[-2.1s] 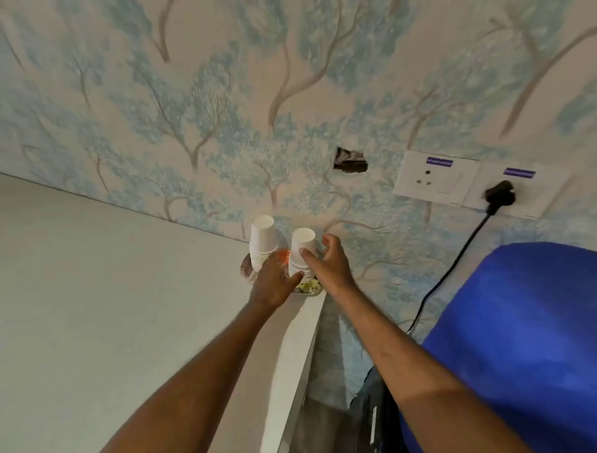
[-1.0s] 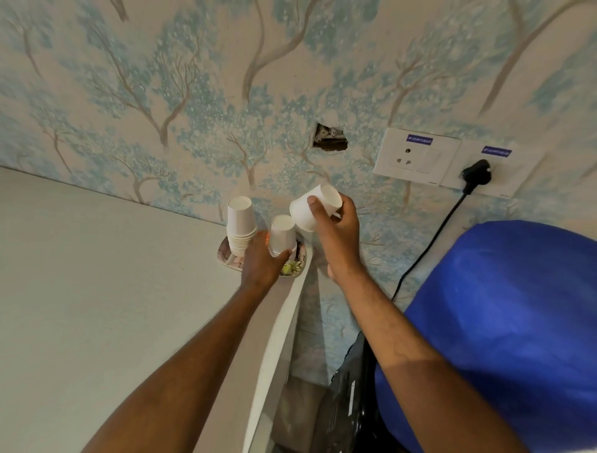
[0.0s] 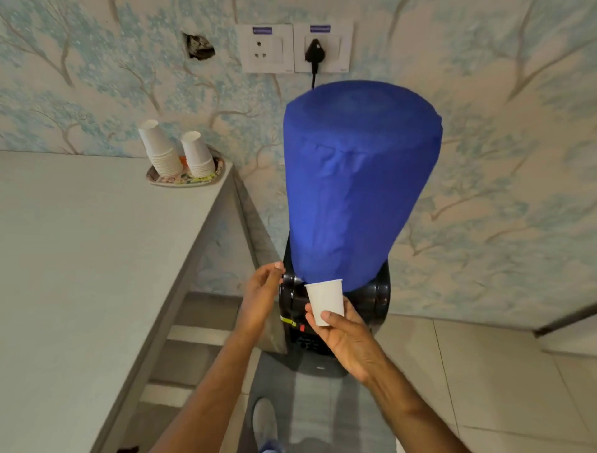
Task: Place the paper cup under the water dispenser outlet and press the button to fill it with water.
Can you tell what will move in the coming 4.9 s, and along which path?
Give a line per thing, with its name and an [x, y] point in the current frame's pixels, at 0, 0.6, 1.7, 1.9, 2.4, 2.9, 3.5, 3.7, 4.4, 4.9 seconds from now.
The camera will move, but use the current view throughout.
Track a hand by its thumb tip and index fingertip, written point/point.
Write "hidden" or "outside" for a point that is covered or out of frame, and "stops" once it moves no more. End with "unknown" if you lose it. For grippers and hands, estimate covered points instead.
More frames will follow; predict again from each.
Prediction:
white paper cup: [326, 301] [342, 358] [325, 346] stops
left hand: [282, 268]/[287, 270] [307, 319]/[295, 293] [295, 322]/[287, 294] stops
right hand: [320, 319]/[321, 296] [328, 362]/[343, 349] [319, 352]/[331, 339] [319, 352]/[332, 338] [325, 354]/[338, 350] [329, 336]/[338, 338] stops

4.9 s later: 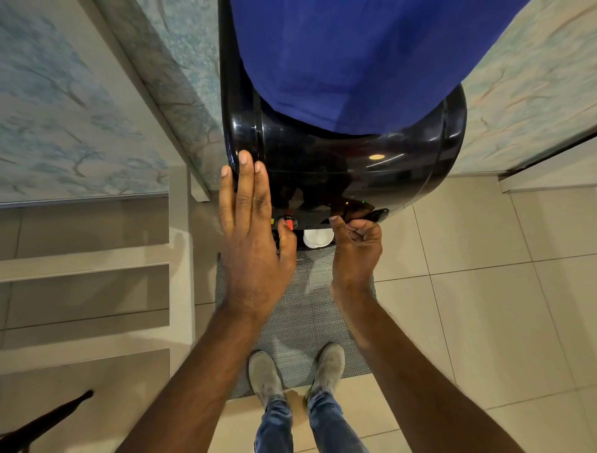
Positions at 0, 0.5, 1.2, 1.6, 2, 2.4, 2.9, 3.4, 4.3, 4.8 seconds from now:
white paper cup: [318, 238] [318, 238] [318, 238] [318, 238] [318, 238] [318, 238] [318, 238] [318, 238] [321, 241] [350, 259]
left hand: [275, 218]/[248, 162] [283, 199]/[248, 147] [283, 152]/[247, 99] [283, 151]/[246, 96] [282, 152]/[245, 98] [283, 151]/[245, 97] [284, 152]/[245, 99] [282, 153]/[243, 101] [284, 154]/[244, 102] [286, 162]/[245, 107]
right hand: [333, 220]/[352, 223] [333, 220]/[352, 223] [332, 221]/[352, 223] [333, 221]/[351, 224] [332, 221]/[351, 224] [333, 222]/[351, 225] [335, 228]/[352, 233] [308, 256]/[337, 243] [308, 249]/[327, 230] [323, 273]/[351, 238]

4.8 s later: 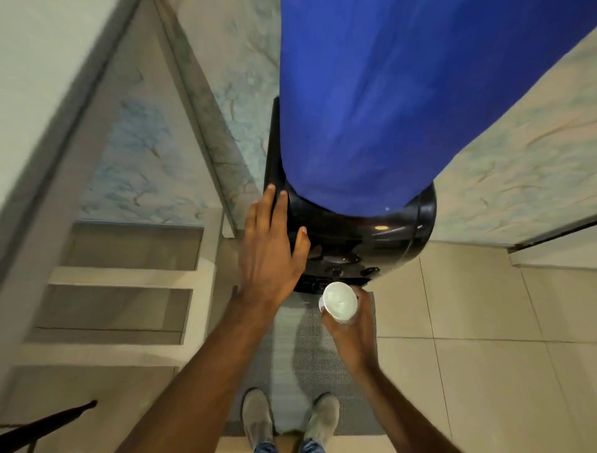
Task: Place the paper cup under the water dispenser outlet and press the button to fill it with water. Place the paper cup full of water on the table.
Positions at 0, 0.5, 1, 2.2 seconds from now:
white paper cup: [339, 303] [401, 279] hidden outside
left hand: [301, 228]/[279, 191] [257, 199]/[213, 142] outside outside
right hand: [320, 313]/[345, 288] [343, 283]/[380, 235] [95, 74]/outside outside

